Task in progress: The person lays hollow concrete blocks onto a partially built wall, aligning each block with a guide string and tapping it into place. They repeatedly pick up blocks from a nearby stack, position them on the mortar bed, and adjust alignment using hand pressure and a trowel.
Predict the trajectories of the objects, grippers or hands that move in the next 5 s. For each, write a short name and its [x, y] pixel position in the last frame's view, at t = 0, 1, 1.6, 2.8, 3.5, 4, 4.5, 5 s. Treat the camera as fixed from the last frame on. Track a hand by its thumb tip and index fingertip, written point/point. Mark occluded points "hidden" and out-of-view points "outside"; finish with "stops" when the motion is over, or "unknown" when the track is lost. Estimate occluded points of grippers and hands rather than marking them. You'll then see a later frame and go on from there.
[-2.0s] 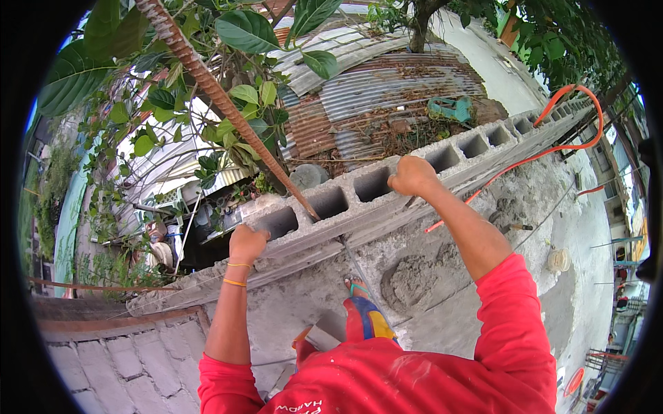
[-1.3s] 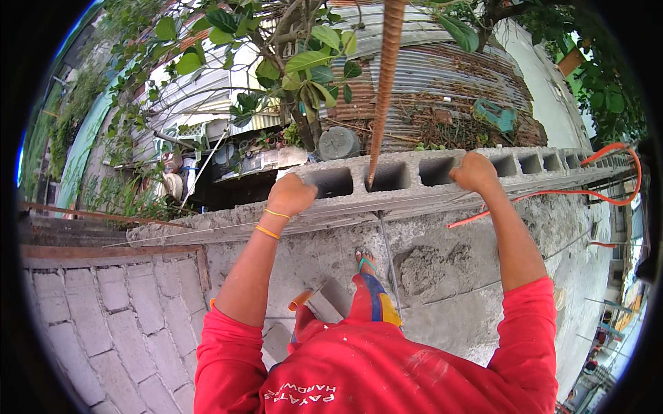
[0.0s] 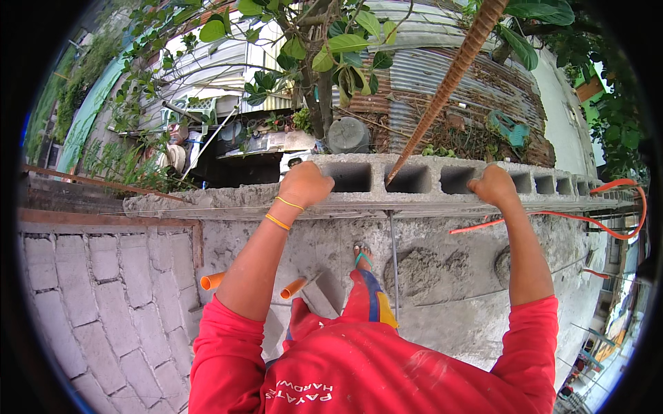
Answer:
gray hollow concrete block: [407, 181] [406, 190] [416, 193] [396, 195] [409, 194] [404, 183] [396, 186] [409, 189]
left hand: [328, 180]/[310, 184] [298, 222]/[301, 221] [315, 198]/[339, 211] [312, 192]/[337, 196] [309, 215]/[330, 225] [311, 190]/[304, 185] [322, 170]/[303, 182] [325, 172]/[305, 185]
right hand: [472, 183]/[488, 185] [469, 188]/[490, 189] [473, 188]/[491, 189] [470, 184]/[492, 192] [487, 174]/[492, 180] [516, 137]/[512, 165] [475, 136]/[481, 156] [486, 135]/[489, 156]

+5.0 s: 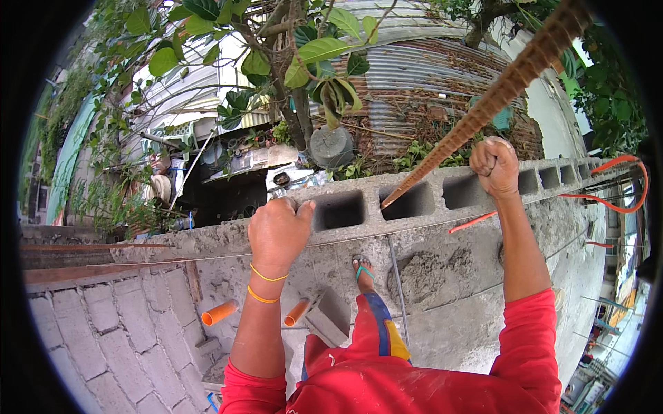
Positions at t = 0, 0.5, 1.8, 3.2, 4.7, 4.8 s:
gray hollow concrete block: [406, 204] [419, 190] stops
gray hollow concrete block: [327, 318] [327, 318] [327, 322] [170, 395] [190, 234] [192, 235]
left hand: [309, 206]/[288, 223] [250, 250]/[243, 242] [289, 413]/[292, 411] [176, 373]/[171, 365] [183, 236]/[179, 242] [185, 238]/[181, 243]
right hand: [489, 137]/[494, 161] [463, 291]/[461, 285] [330, 328]/[333, 324] outside [264, 261]/[251, 242] [266, 261]/[252, 243]

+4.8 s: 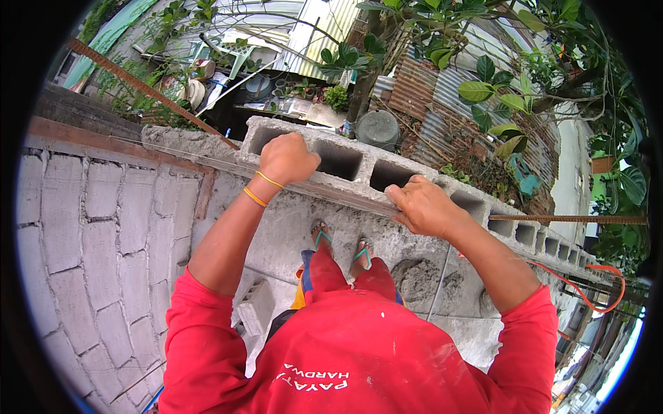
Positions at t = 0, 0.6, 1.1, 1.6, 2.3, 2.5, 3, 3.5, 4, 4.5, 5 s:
left hand: [310, 159]/[295, 162] [308, 158]/[295, 159] [248, 144]/[246, 147] [252, 149]/[271, 147] [254, 150]/[268, 144] [255, 148]/[269, 143] [237, 172]/[237, 169] [262, 149]/[242, 144] [253, 148]/[243, 147] [299, 159]/[289, 153] [310, 160]/[290, 162]
right hand: [396, 220]/[400, 200] [398, 191]/[404, 165] [402, 178]/[408, 167] [400, 176]/[408, 166] [398, 180]/[407, 165] [398, 181]/[407, 165] [398, 179]/[407, 162] [414, 142]/[416, 137] [396, 149]/[404, 161] [395, 160]/[403, 167] [395, 161]/[401, 163]

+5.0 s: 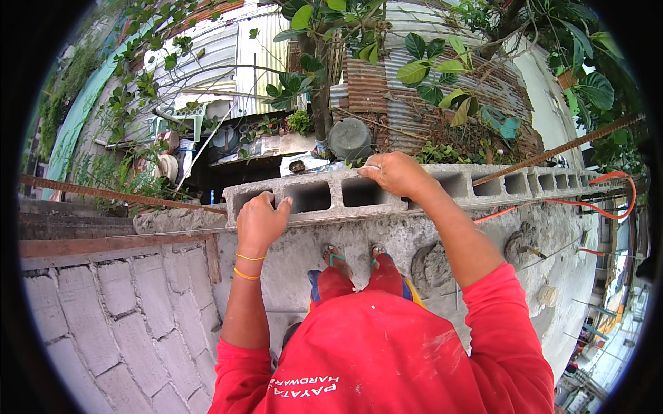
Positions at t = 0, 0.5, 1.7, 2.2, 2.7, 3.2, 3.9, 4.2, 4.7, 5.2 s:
gray hollow concrete block: [308, 198] [305, 197] [341, 372] [361, 311] [356, 288] [357, 276] [356, 270] [357, 267] stops
left hand: [287, 201]/[271, 209] [297, 205]/[266, 216] [274, 332]/[263, 318] [347, 308]/[331, 306] [346, 280]/[341, 272] [339, 293]/[341, 285] [373, 215]/[378, 202] [377, 217]/[384, 205] [381, 205]/[383, 194] [382, 203]/[381, 190]
right hand: [361, 172]/[368, 170] [377, 187]/[379, 173] [531, 348]/[541, 332] [417, 328]/[418, 320] [373, 300]/[378, 297] [367, 293]/[371, 292] [350, 272]/[354, 270] [346, 266]/[349, 264] [345, 264]/[348, 262] unknown

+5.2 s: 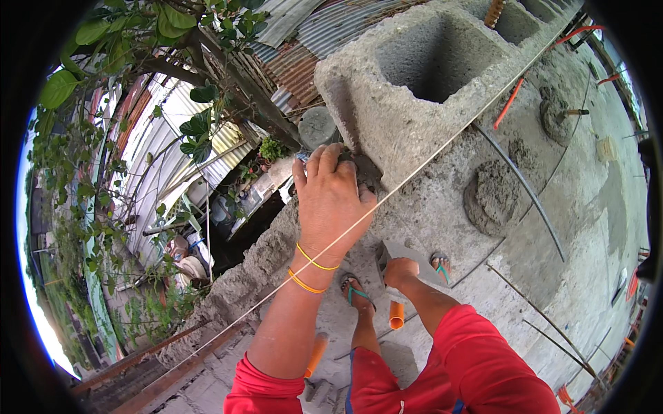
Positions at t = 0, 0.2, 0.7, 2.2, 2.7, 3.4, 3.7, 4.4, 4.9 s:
gray hollow concrete block: [405, 264] [406, 264] hidden [398, 273] [405, 277] [413, 275] [409, 268] [420, 273] [425, 302]
left hand: [359, 187]/[344, 167] [356, 189]/[346, 164] [405, 262]/[399, 235] [321, 259]/[311, 233] [315, 227]/[311, 203] [371, 332]/[368, 321] [371, 331]/[366, 323] [372, 321]/[369, 314] [393, 287]/[383, 278]

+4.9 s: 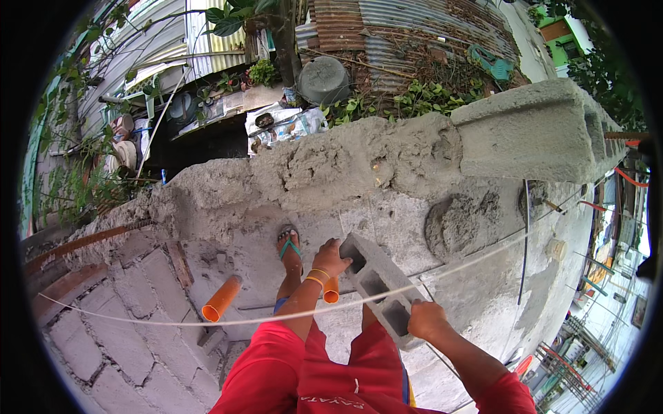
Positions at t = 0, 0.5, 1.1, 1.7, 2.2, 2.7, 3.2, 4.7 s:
gray hollow concrete block: [378, 288] outside hidden [237, 96] [275, 154] [270, 157] [274, 152] [269, 163]
left hand: [348, 260]/[339, 247] [300, 389]/[277, 371] unknown
right hand: [414, 322]/[419, 311] outside/[548, 406] unknown

